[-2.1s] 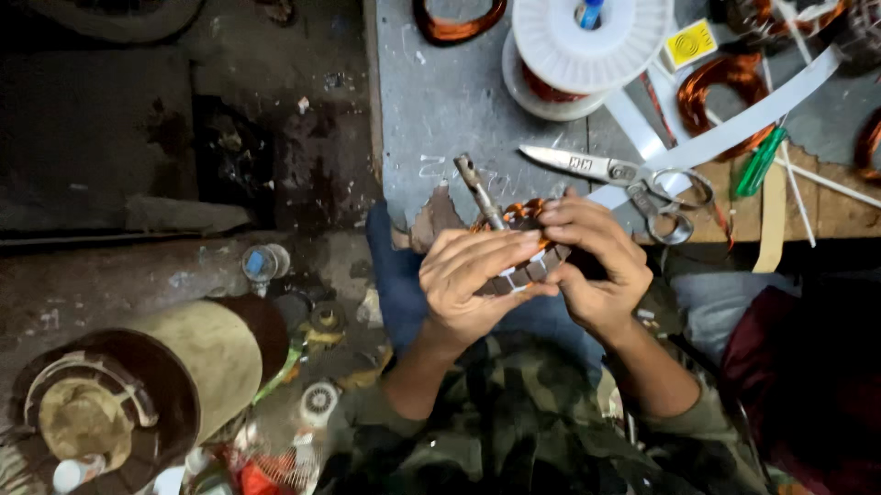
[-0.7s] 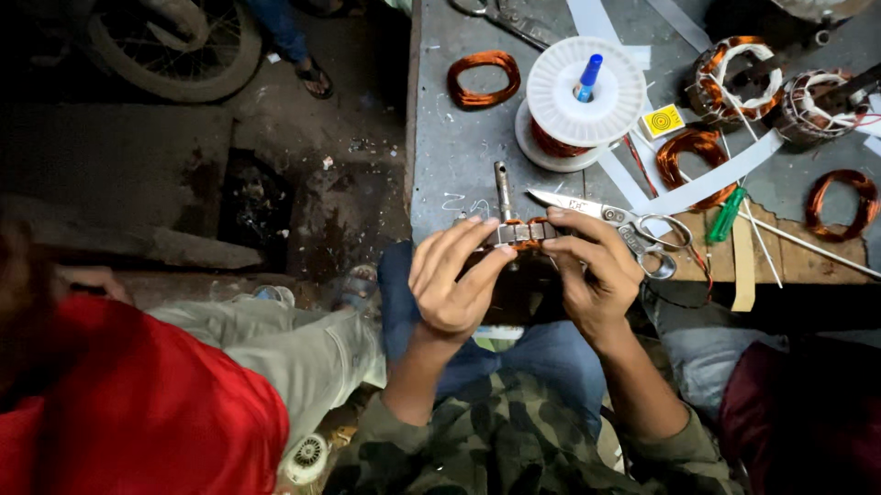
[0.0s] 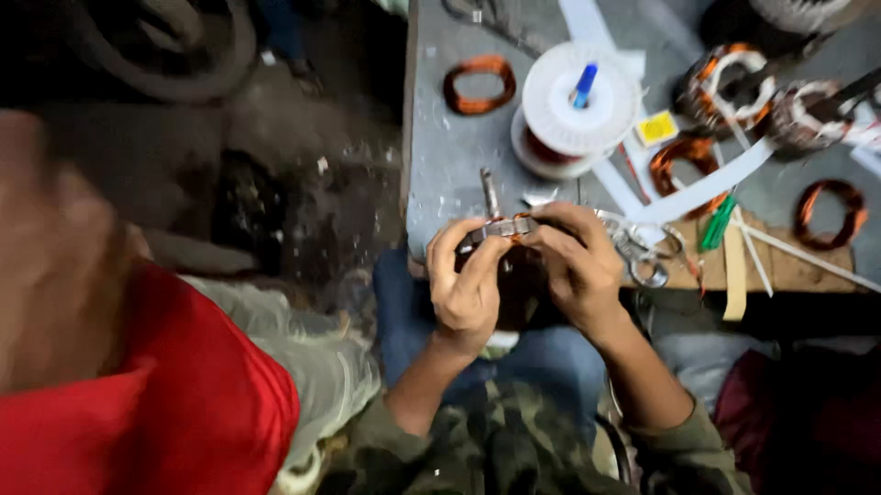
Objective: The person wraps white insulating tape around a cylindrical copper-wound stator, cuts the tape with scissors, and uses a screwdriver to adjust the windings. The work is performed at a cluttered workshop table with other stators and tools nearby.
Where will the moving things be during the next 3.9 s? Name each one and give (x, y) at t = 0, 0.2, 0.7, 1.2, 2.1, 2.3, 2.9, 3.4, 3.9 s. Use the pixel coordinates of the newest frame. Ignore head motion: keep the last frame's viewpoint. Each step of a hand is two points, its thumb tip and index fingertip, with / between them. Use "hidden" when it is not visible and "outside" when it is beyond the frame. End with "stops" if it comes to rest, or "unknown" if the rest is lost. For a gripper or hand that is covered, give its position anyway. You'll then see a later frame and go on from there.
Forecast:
large silver scissors: (619, 231) (619, 231) (619, 231) (616, 239) (748, 326) (647, 377) (588, 312) (582, 301) (596, 306)
long white insulating strip: (705, 190) (705, 190) (705, 190) (705, 190) (687, 224) (689, 220) (670, 233) (690, 197) (690, 197)
left hand: (502, 247)/(498, 237) (490, 236)/(487, 221) (503, 269)/(499, 258) (565, 314)/(575, 291) (589, 286)/(590, 270) (587, 278)/(583, 251) (570, 282)/(565, 254) (561, 277)/(557, 253) (562, 279)/(560, 253)
right hand: (542, 237)/(536, 230) (525, 227)/(525, 214) (642, 258)/(629, 208) (674, 298)/(662, 254) (707, 336)/(769, 303) (618, 394)/(647, 353) (571, 374)/(583, 297) (553, 354)/(575, 294) (581, 363)/(592, 294)

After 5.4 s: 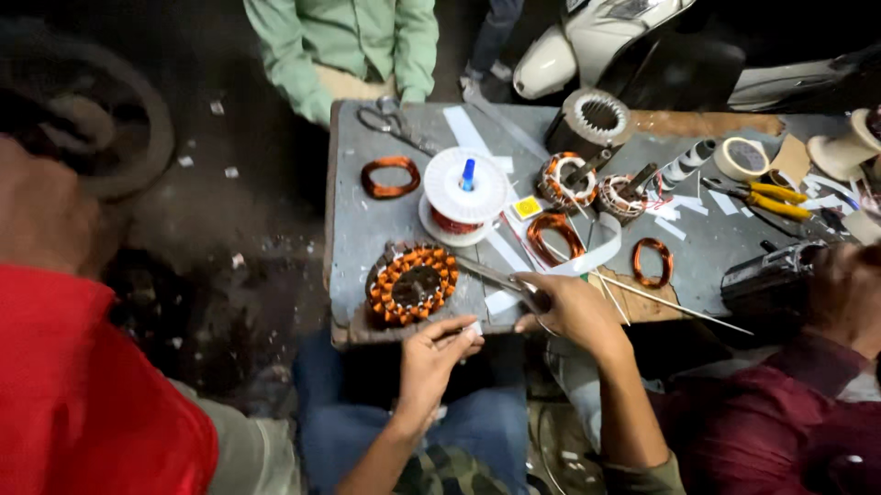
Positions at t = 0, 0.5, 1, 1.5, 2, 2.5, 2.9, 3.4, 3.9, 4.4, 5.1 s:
copper-wound stator with metal shaft: (413, 285) (413, 285) (413, 285) (419, 282) (434, 299) (435, 317) (439, 320) (439, 322) (440, 318) (430, 314) (427, 318)
small white insulation piece: (475, 329) (479, 335) (503, 343) (495, 330) (487, 315) (460, 310) (458, 311) (452, 312) (453, 309) hidden hidden
left hand: (470, 334)/(475, 320) (472, 334)/(479, 321) (431, 322)/(416, 304) (412, 268)/(403, 241) (442, 313)/(424, 277) (448, 326)/(431, 288) (446, 326)/(439, 294) (445, 325)/(438, 298) (446, 322)/(436, 292) (444, 322)/(437, 290) (446, 329)/(435, 297)
right hand: (520, 331)/(520, 274) (513, 341)/(496, 325) (514, 347)/(517, 338) (520, 331)/(523, 317) (494, 320)/(502, 313) (466, 317)/(465, 310) (462, 317)/(462, 309) (455, 323)/(451, 311) (465, 329)/(449, 307) (475, 332)/(455, 304) (480, 336)/(461, 311)

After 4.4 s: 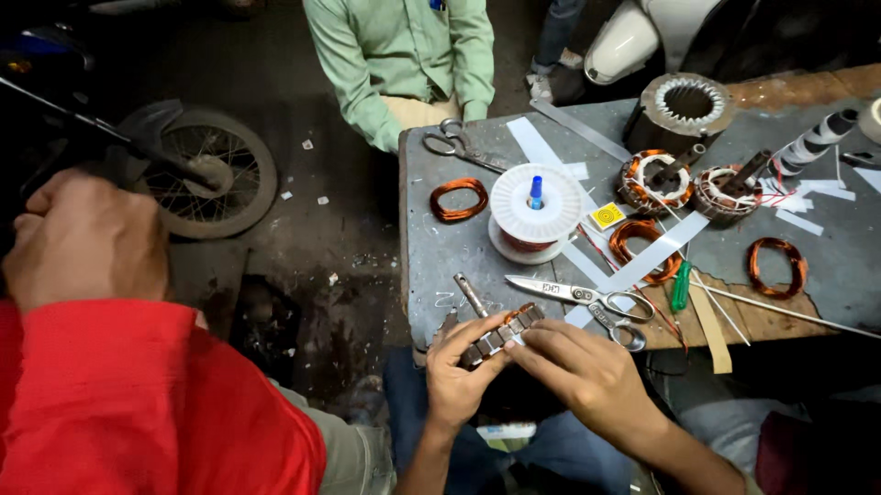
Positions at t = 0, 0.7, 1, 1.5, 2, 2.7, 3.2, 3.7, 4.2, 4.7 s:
copper-wound stator with metal shaft: (498, 336) (500, 338) (493, 357) (508, 368) (507, 370) (509, 369) (497, 327) (502, 327) (493, 324) (499, 306)
left hand: (509, 351)/(499, 318) (512, 357)/(499, 323) (519, 369)/(500, 331) (537, 393)/(509, 352) (534, 395)/(508, 355) (535, 393)/(509, 353) (507, 349)/(486, 314) (490, 344)/(487, 336) (484, 339)/(484, 335) (483, 294)/(478, 285)
right hand: (540, 367)/(516, 338) (546, 371)/(524, 345) (530, 361)/(527, 327) (521, 379)/(521, 340) (519, 378)/(521, 344) (524, 379)/(522, 344) (527, 332)/(535, 316) (525, 334)/(527, 328) (527, 332)/(514, 331) (578, 316)/(555, 291)

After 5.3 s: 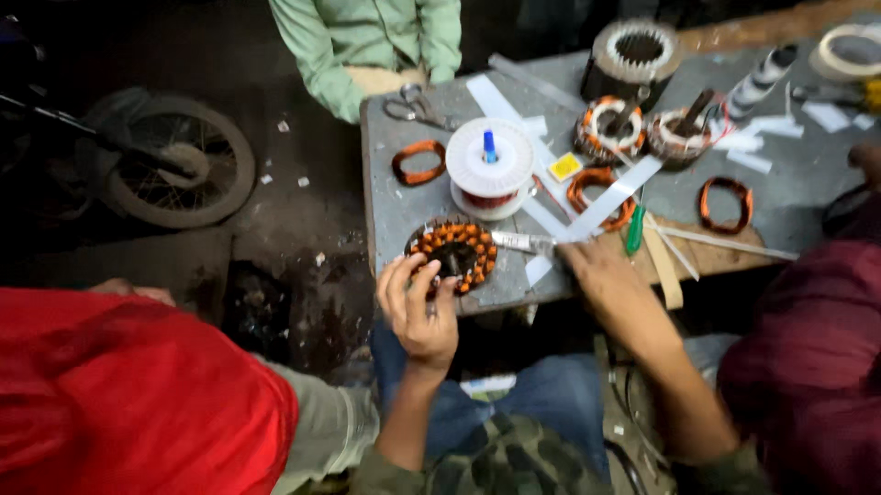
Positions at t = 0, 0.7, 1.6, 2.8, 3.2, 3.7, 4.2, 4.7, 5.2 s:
large silver scissors: (542, 245) (623, 263) (617, 239) (578, 321) (537, 310) (530, 307) (527, 306) (511, 316) (506, 316)
long white insulating strip: (599, 212) (599, 214) (597, 224) (583, 224) (579, 232) (573, 236) (556, 240) (552, 240) (547, 239)
small white insulation piece: hidden hidden hidden hidden hidden (510, 279) (497, 288) stops
left hand: (452, 274)/(434, 262) (548, 310)/(542, 270) (547, 295)/(544, 285) (522, 284)/(519, 264) (518, 285)/(512, 265) (514, 287)/(506, 265) (501, 292)/(494, 265) stops
right hand: (584, 274)/(562, 242) (629, 302)/(637, 252) (577, 264)/(612, 240) (569, 377)/(579, 319) (548, 370)/(541, 311) (527, 358)/(533, 304) (539, 365)/(538, 307) (514, 371)/(523, 312) (514, 372)/(520, 314)

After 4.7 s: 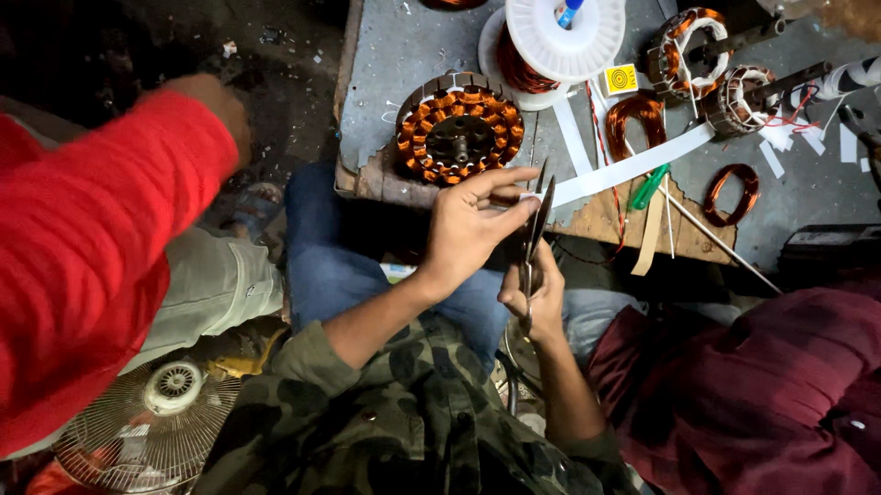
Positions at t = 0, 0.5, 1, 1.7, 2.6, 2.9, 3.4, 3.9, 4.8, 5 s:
large silver scissors: (533, 237) (532, 235) (534, 237) (599, 177) (619, 155) stops
long white insulating strip: (626, 169) (622, 166) (620, 170) (686, 150) stops
small white insulation piece: (530, 198) (527, 197) (528, 199) (535, 206) (570, 250) hidden hidden hidden hidden hidden
left hand: (532, 205)/(534, 172) (530, 206)/(533, 174) (528, 207)/(533, 175) (526, 213)/(534, 196) (536, 231)/(543, 208) (479, 188)/(480, 171) (431, 198)/(429, 183) (432, 205)/(433, 192) (458, 146)/(453, 114) (493, 100)/(462, 5)
right hand: (496, 289)/(520, 227) (495, 290)/(517, 227) (487, 283)/(517, 230) (575, 231)/(619, 169) (574, 259)/(587, 251) (553, 280)/(564, 272) (537, 313)/(544, 305) (527, 322)/(535, 315) (525, 290)/(535, 280) (529, 279)/(540, 267)

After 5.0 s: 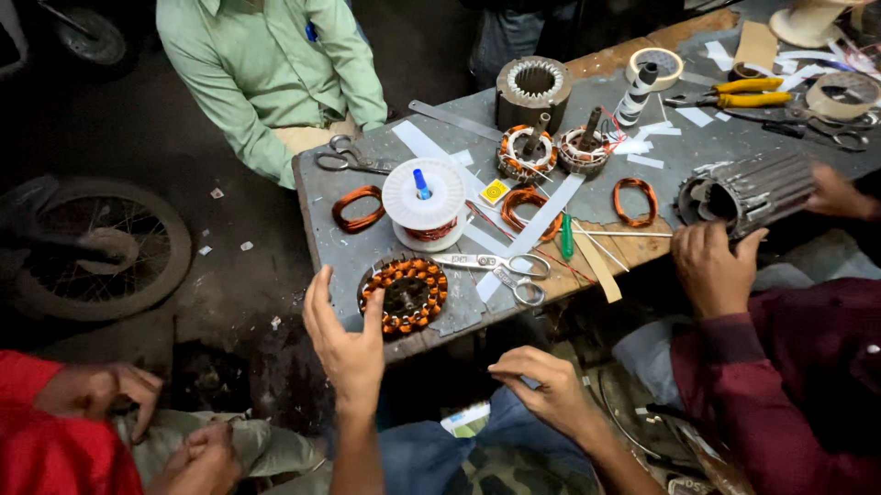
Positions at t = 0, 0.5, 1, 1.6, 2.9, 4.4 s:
copper-wound stator with metal shaft: (403, 294) (406, 299) (413, 316) (413, 323) (415, 328) (429, 345)
small white insulation piece: hidden hidden (477, 323) (443, 327) (436, 332) (455, 353)
left hand: (376, 295)/(324, 271) (403, 283)/(389, 258) (430, 335)/(408, 299) (436, 346)/(413, 309) (437, 344)/(421, 316) (462, 364)/(429, 335)
right hand: (500, 378)/(496, 365) (507, 351)/(502, 341) (485, 325)/(488, 314) (450, 327)/(446, 325) (444, 342)/(429, 333) (451, 359)/(446, 322)

